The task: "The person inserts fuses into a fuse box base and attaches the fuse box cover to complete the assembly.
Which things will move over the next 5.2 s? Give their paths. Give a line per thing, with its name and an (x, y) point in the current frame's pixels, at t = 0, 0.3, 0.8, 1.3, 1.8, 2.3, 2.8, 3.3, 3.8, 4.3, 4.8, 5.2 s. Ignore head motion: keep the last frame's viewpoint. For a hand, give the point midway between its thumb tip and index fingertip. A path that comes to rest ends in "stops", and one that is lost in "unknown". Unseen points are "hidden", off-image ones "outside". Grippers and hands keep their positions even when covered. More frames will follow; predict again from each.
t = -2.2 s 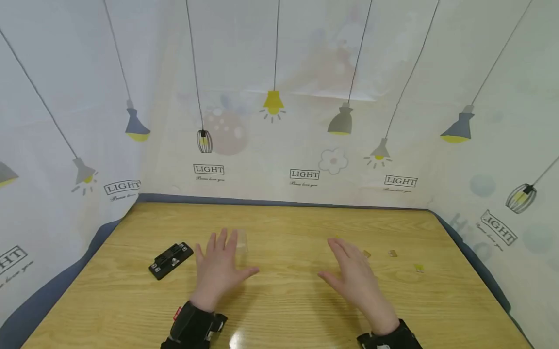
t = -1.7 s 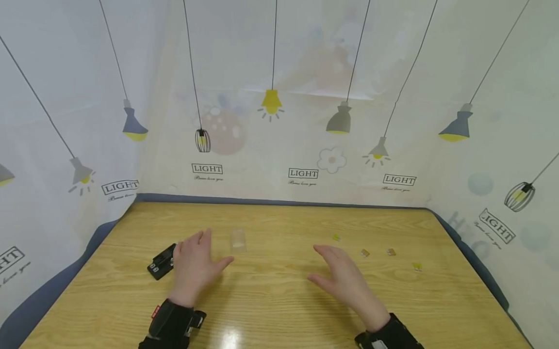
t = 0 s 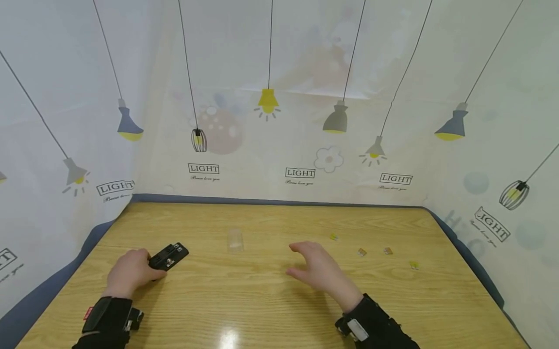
black fuse box base: (169, 259) (168, 259) (174, 254) (194, 253) (217, 254) (244, 256) (263, 263) (276, 267) (287, 265) (294, 265) (295, 270) (297, 269)
left hand: (165, 265) (165, 265) (173, 261) (194, 258) (215, 260) (240, 261) (256, 265) (268, 267) (277, 263) (284, 264) stops
right hand: (289, 254) (286, 254) (280, 253) (274, 253) (272, 254) (272, 253) (278, 255) (289, 263) (300, 262) (307, 263) (307, 268) (308, 268)

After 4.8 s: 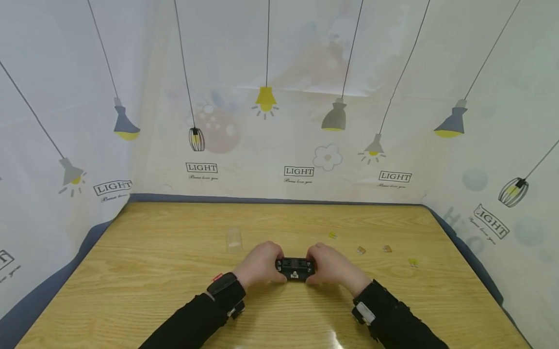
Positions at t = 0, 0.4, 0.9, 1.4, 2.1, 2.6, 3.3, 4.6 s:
right hand: (307, 267) (307, 267) (307, 267) (309, 260) (337, 244) (354, 240) (359, 244) (358, 245)

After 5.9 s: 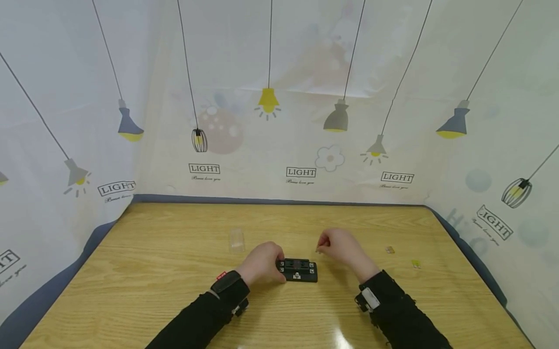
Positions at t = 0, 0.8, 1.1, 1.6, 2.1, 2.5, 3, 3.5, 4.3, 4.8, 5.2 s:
small brown blade fuse: (318, 252) (296, 257) (293, 258) stops
right hand: (318, 244) (296, 250) (293, 251) (290, 251) (289, 253) (289, 254) (289, 255) (289, 255) (301, 250) (331, 246) (353, 243)

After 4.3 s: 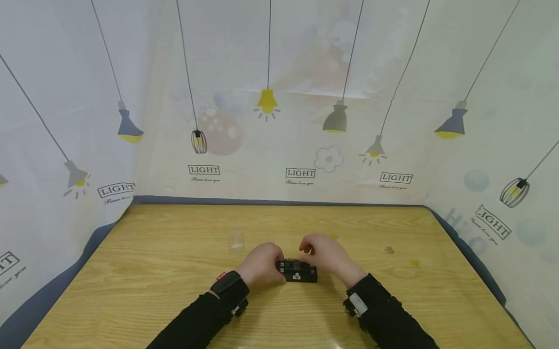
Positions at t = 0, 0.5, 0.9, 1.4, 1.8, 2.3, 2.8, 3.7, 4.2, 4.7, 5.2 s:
small brown blade fuse: (390, 250) (390, 250) (390, 250) (390, 250) (390, 250) (389, 250) (388, 251) (388, 250) (383, 251) (368, 249) (353, 250)
right hand: (300, 250) (331, 246) (352, 243) (372, 238) (381, 240) (386, 245) (386, 247) (386, 248) (381, 247) (368, 245) (353, 245)

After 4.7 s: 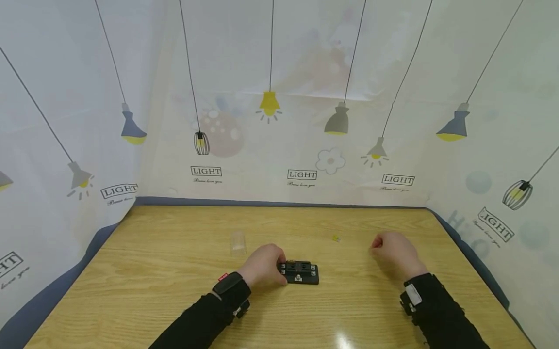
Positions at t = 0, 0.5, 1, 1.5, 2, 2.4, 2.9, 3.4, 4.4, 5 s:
small brown blade fuse: (369, 251) (354, 251) (342, 253) (329, 255) (313, 260) (300, 263) (293, 264) stops
right hand: (369, 247) (355, 246) (343, 247) (329, 249) (314, 252) (301, 257) (295, 259) (293, 259) stops

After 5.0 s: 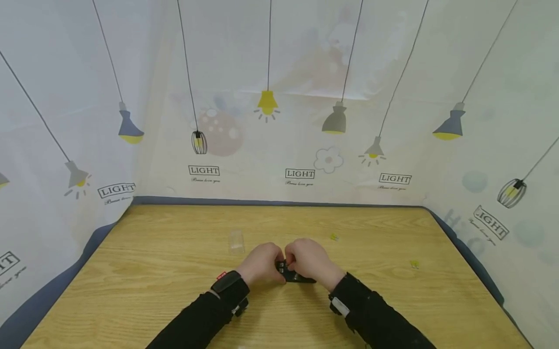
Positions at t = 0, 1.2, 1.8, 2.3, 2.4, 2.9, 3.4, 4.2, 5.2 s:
right hand: (289, 261) (300, 252) (332, 249) (358, 251) (363, 250) (388, 248) (403, 252) (406, 257) (407, 259)

